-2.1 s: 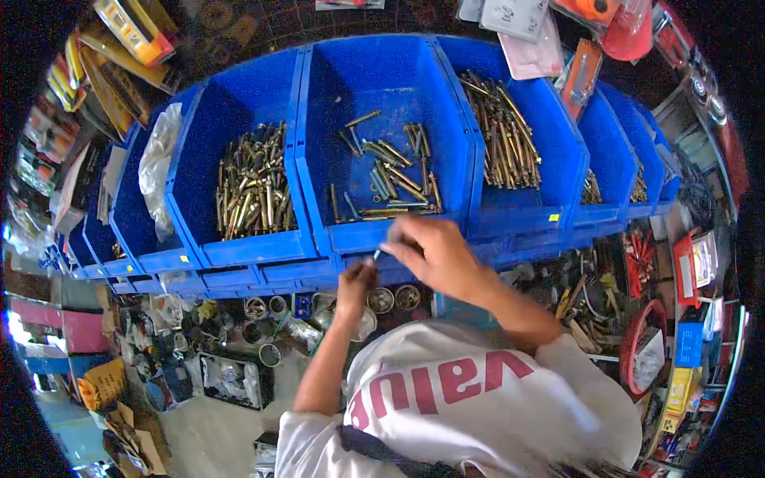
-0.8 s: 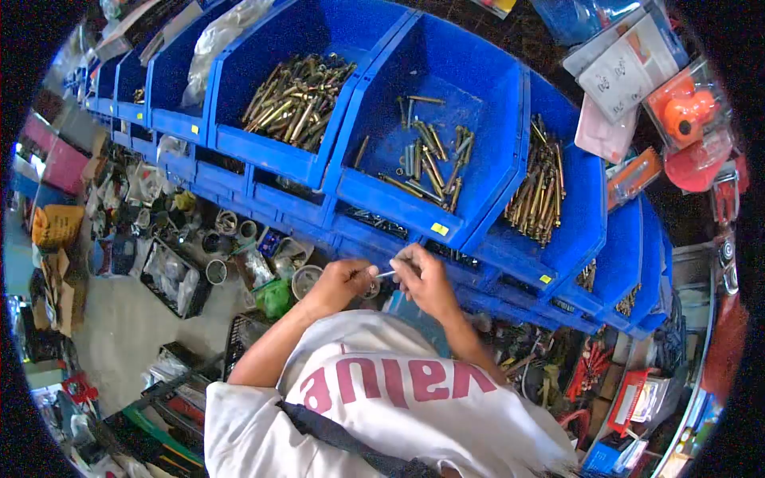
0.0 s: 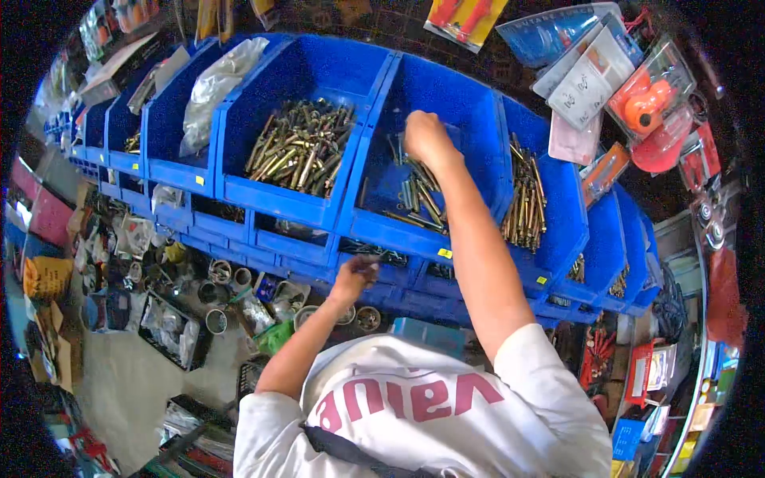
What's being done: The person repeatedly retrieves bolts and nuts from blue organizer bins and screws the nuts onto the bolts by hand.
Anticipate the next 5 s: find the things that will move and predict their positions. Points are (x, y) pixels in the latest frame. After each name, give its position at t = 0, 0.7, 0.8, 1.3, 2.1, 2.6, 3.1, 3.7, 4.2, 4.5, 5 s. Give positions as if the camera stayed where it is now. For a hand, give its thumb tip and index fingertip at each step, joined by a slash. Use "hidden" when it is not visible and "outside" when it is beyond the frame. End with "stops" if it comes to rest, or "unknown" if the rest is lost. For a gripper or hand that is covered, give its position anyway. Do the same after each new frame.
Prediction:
small silver bolt: (400, 147) (388, 181) (388, 227) (393, 287) hidden hidden hidden hidden hidden hidden hidden
brass expansion bolt: (410, 136) (410, 136) (410, 136) (410, 136) (410, 136) (410, 136) (410, 136) (410, 136) (422, 159) (432, 207) (388, 294)
left hand: (375, 266)/(377, 260) (367, 264)/(374, 262) (364, 250)/(375, 244) (380, 290)/(384, 286) (177, 343)/(205, 334) (133, 286)/(154, 275) (140, 230)/(162, 222) (140, 249)/(162, 241) (171, 243)/(195, 237) (190, 281)/(214, 275) (372, 295)/(373, 288)
right hand: (411, 136)/(412, 134) (400, 187)/(401, 182) (404, 229)/(403, 226) (404, 282)/(405, 282) (387, 283)/(389, 277) (408, 193)/(411, 197) (412, 182)/(419, 176) (414, 139)/(415, 132) (423, 175)/(420, 176) (443, 230)/(427, 210) (410, 302)/(406, 290)

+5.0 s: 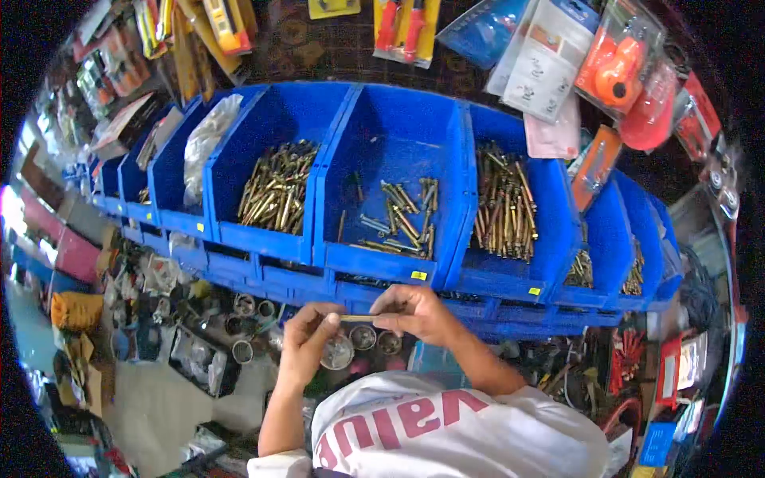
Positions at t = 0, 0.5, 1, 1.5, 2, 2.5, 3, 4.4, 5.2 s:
brass expansion bolt: (357, 318) (376, 322) (363, 310) (258, 211) hidden hidden hidden hidden hidden
brass expansion bolt: hidden hidden hidden hidden hidden (366, 249) (392, 286) hidden hidden
brass expansion bolt: (359, 185) (359, 185) (359, 185) (359, 185) (359, 185) (359, 185) (359, 185) hidden (372, 258)
left hand: (337, 319)/(340, 313) (358, 331)/(360, 326) (342, 314)/(344, 308) (242, 224)/(246, 216) (267, 237)/(251, 214) (339, 260)/(339, 238) (371, 286)/(376, 283) (272, 200)/(246, 172) (350, 266)/(360, 253)
right hand: (377, 325)/(374, 314) (393, 308)/(395, 315) (387, 299)/(388, 309) (392, 218)/(401, 217) (393, 212)/(396, 213) (385, 260)/(387, 258) (414, 286)/(413, 284) (364, 200)/(361, 199) (366, 272)/(377, 260)

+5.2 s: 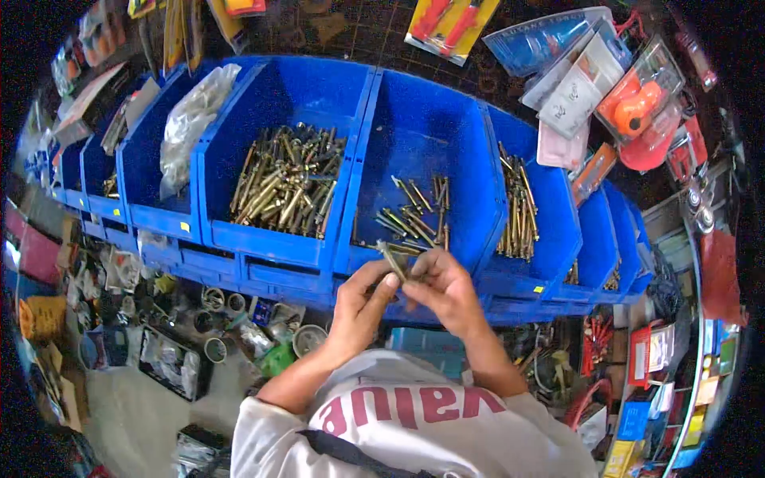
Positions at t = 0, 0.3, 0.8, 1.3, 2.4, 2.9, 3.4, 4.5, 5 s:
brass expansion bolt: (392, 261) (427, 288) (417, 298) (368, 288) hidden hidden hidden hidden hidden
brass expansion bolt: (356, 225) (356, 225) (356, 225) (356, 225) hidden hidden (387, 219) (413, 303) hidden
left hand: (393, 278)/(399, 262) (423, 299)/(428, 297) (413, 318)/(415, 310) (364, 309)/(365, 295) (318, 270)/(313, 258) (366, 293)/(361, 280) (380, 294)/(375, 278) (407, 309)/(408, 295) (289, 193)/(274, 175)
right hand: (409, 283)/(417, 269) (450, 281)/(445, 267) (445, 287)/(446, 286) (410, 263)/(407, 258) (375, 231)/(369, 212) (382, 224)/(375, 214) (401, 235)/(399, 224) (440, 300)/(436, 291) (435, 197)/(431, 186)

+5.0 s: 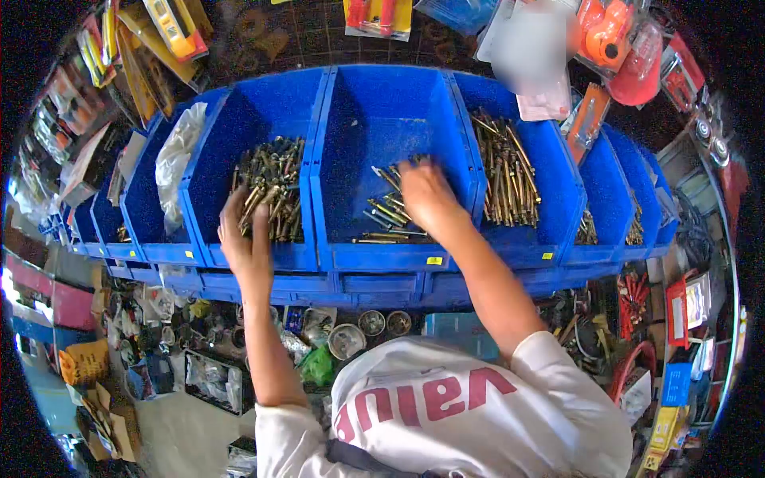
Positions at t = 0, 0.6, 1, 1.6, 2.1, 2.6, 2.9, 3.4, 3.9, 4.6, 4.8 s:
small silver bolt: hidden (400, 208) (400, 296) hidden hidden hidden hidden hidden hidden hidden hidden
brass expansion bolt: (400, 180) (400, 180) (400, 180) (400, 180) (409, 188) (422, 199) (423, 256) (400, 286) (382, 287) hidden hidden
left hand: (258, 207)/(244, 195) (345, 292)/(343, 284) (384, 305)/(387, 305) (401, 248)/(406, 237) (380, 184)/(384, 173) (447, 223)/(441, 213) (452, 268)/(443, 257) (423, 291)/(419, 282) (378, 290)/(387, 282) (228, 219)/(191, 199) (247, 236)/(226, 217)
right hand: (410, 178)/(405, 169) (399, 223)/(402, 215) (409, 298)/(409, 294) (406, 297)/(405, 292) (434, 324)/(429, 319) (462, 291)/(461, 277) (456, 281)/(460, 270) (434, 277)/(431, 283) (402, 276)/(405, 292) (405, 191)/(402, 191) (404, 192)/(403, 190)

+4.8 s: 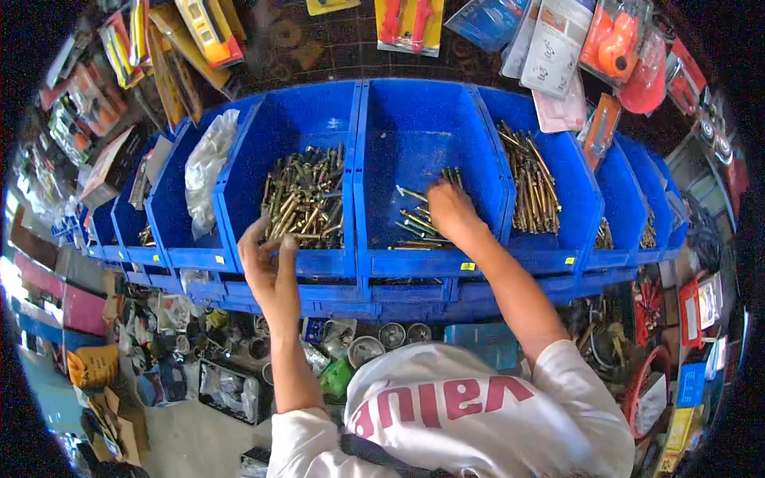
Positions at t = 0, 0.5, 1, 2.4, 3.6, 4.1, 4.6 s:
brass expansion bolt: (414, 195) (415, 246) (465, 277) hidden hidden hidden hidden
brass expansion bolt: hidden (447, 183) (447, 183) hidden (430, 276) (384, 288) hidden
left hand: (289, 240)/(268, 220) (391, 258)/(385, 236) (448, 288)/(452, 284) (328, 257)/(321, 244) (435, 288)/(429, 262) (371, 290)/(373, 285) (263, 217)/(239, 204)
right hand: (436, 202)/(434, 200) (439, 260)/(441, 247) (482, 277)/(485, 267) (432, 188)/(428, 177) (466, 273)/(460, 265) (463, 271)/(458, 268) (447, 182)/(446, 187)

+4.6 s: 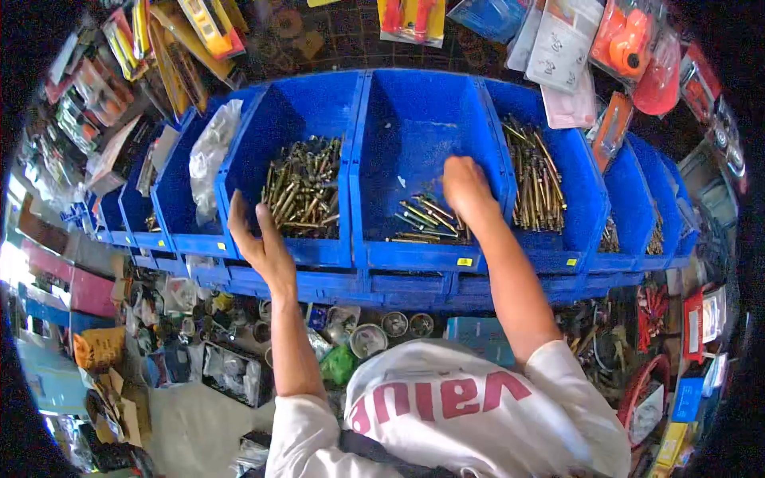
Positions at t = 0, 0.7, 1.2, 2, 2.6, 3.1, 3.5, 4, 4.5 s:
brass expansion bolt: hidden hidden (429, 259) (407, 282) hidden hidden hidden hidden hidden
brass expansion bolt: (458, 175) (458, 175) (458, 175) (458, 175) (458, 175) (445, 172) (434, 169) (436, 268) (441, 282)
left hand: (260, 206)/(238, 193) (341, 261)/(336, 249) (401, 265)/(405, 263) (395, 296)/(391, 288) (275, 210)/(259, 203) (341, 249)/(337, 247) (387, 274)/(382, 263) (414, 265)/(419, 273) (426, 278)/(424, 259)
right hand: (448, 175)/(447, 180) (429, 185)/(423, 169) (454, 260)/(455, 252) (449, 269)/(449, 260) (444, 206)/(447, 201) (447, 176)/(445, 180) (436, 180)/(441, 175) (457, 287)/(463, 275) (464, 298)/(472, 285)

